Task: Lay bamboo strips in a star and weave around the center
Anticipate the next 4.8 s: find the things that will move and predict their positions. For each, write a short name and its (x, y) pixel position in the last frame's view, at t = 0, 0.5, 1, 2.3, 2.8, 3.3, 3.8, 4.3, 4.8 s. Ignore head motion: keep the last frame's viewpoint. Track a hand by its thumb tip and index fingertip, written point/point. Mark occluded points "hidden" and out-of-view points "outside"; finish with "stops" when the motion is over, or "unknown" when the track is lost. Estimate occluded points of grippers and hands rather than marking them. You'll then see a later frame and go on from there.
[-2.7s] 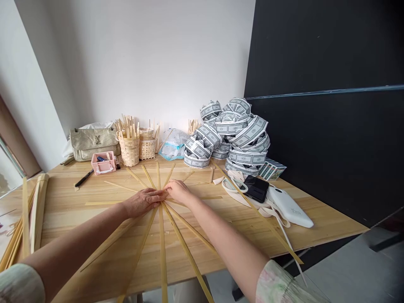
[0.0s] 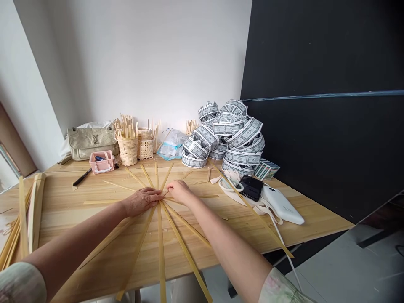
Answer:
right hand: (170, 189)/(164, 190) (163, 190)/(159, 189) (162, 189)/(160, 190) (166, 189)/(162, 191) (168, 192)/(167, 194) (170, 198)/(170, 197) (170, 196)/(168, 198) (173, 196)/(170, 197) (172, 200)/(171, 201)

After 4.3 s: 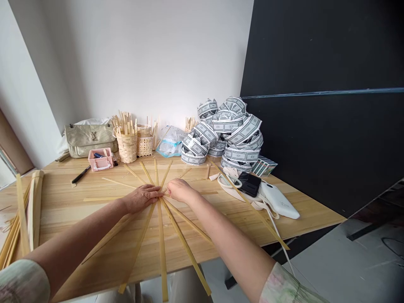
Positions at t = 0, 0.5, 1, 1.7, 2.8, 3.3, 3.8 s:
thin bamboo weaving strip: (184, 202) (184, 201) (196, 207) stops
left hand: (157, 198)/(164, 194) (157, 198)/(164, 194) (157, 198)/(163, 194) (156, 199)/(164, 193) (8, 287)/(40, 282) outside outside
right hand: (173, 193)/(170, 194) (172, 197)/(171, 197) (201, 187)/(197, 190) (236, 193)/(240, 196) outside outside outside

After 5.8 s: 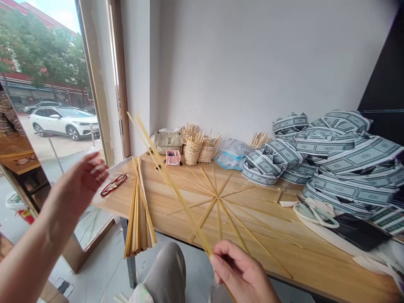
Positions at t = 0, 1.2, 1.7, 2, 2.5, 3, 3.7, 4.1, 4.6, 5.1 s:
long flat bamboo strip: (201, 234) (185, 219) (183, 214) (171, 195) (170, 208) (201, 211) (192, 208) (191, 210) (191, 212) (187, 218)
bunch of thin bamboo slivers: hidden hidden hidden hidden hidden (165, 195) (159, 199) (159, 199) (165, 205) (162, 200)
left hand: (97, 161)/(103, 159) (188, 207)/(182, 220) (189, 205)/(190, 217) (173, 183)/(173, 188) (172, 193)/(170, 198) (181, 201)/(188, 208) (191, 209)/(191, 214) (193, 212)/(190, 218) (195, 211)/(187, 219) (190, 215)/(182, 214)
right hand: (207, 252)/(214, 268) (194, 230)/(193, 245) (198, 237)/(193, 239) (207, 258)/(199, 263) (250, 236)/(241, 234) (206, 217)/(204, 225) (200, 213)/(195, 221) (201, 217)/(194, 229) (198, 216)/(194, 228) (196, 223)/(190, 234)

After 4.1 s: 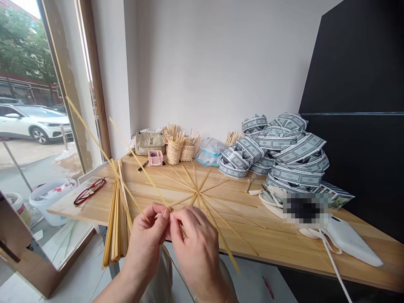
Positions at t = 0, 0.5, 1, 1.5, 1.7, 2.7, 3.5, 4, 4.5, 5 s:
long flat bamboo strip: (169, 209) (168, 211) (165, 217) (182, 246) (205, 238) (169, 227) (115, 189) (128, 200) (166, 216) (164, 215)
bunch of thin bamboo slivers: (136, 202) (142, 207) (139, 203) (100, 184) (82, 187) (147, 208) (79, 183) (114, 210) (128, 215) (128, 210)
left hand: (169, 210)/(168, 217) (171, 210)/(165, 218) (167, 214)/(160, 214) (122, 184)/(113, 180) (92, 167)/(82, 165) (169, 210)/(174, 220) (93, 166)/(100, 169) (129, 190)/(136, 199) (141, 201)/(150, 204) (159, 210)/(162, 216)
right hand: (177, 214)/(172, 227) (175, 214)/(171, 226) (173, 221)/(168, 233) (194, 248)/(196, 264) (212, 248)/(219, 264) (173, 233)/(173, 243) outside (193, 238)/(188, 231) (167, 218)/(166, 228) (168, 220)/(165, 228)

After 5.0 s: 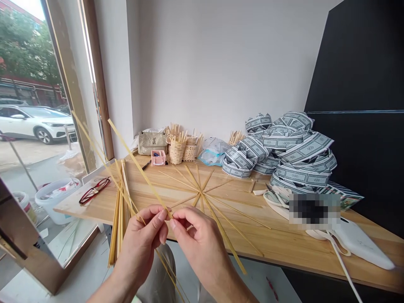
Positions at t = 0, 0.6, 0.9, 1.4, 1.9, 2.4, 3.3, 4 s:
long flat bamboo strip: (169, 214) (169, 213) (165, 214) (164, 216) (165, 227) (217, 244) (170, 223) (131, 166)
bunch of thin bamboo slivers: (134, 209) (134, 210) (133, 211) (135, 212) (127, 216) (92, 225) (142, 212) (80, 142)
left hand: (165, 210)/(167, 215) (166, 213)/(167, 220) (165, 213)/(162, 221) (165, 213)/(159, 226) (157, 210)/(150, 211) (112, 188)/(109, 188) (171, 201)/(174, 207) (108, 125)/(111, 125)
right hand: (174, 219)/(170, 228) (174, 215)/(172, 226) (173, 218)/(169, 233) (173, 219)/(169, 230) (179, 229)/(176, 242) (221, 251)/(229, 267) (188, 239)/(180, 247) (213, 206)/(204, 206)

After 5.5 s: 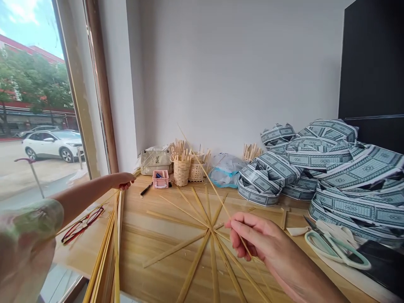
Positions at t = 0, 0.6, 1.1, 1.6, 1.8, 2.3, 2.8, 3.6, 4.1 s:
long flat bamboo strip: (226, 210) (230, 216) (231, 212) (248, 197) (257, 199) (244, 197) (223, 199) (218, 227) (217, 228)
bunch of thin bamboo slivers: (117, 192) (121, 200) (124, 205) stops
right hand: (230, 220)/(231, 235) (236, 235)/(249, 259) (240, 228)/(241, 238) (275, 226)/(267, 221) (278, 222)/(277, 226) (272, 223)/(270, 227) (247, 221)/(242, 220) (223, 227)/(213, 224) (218, 225)/(210, 223)

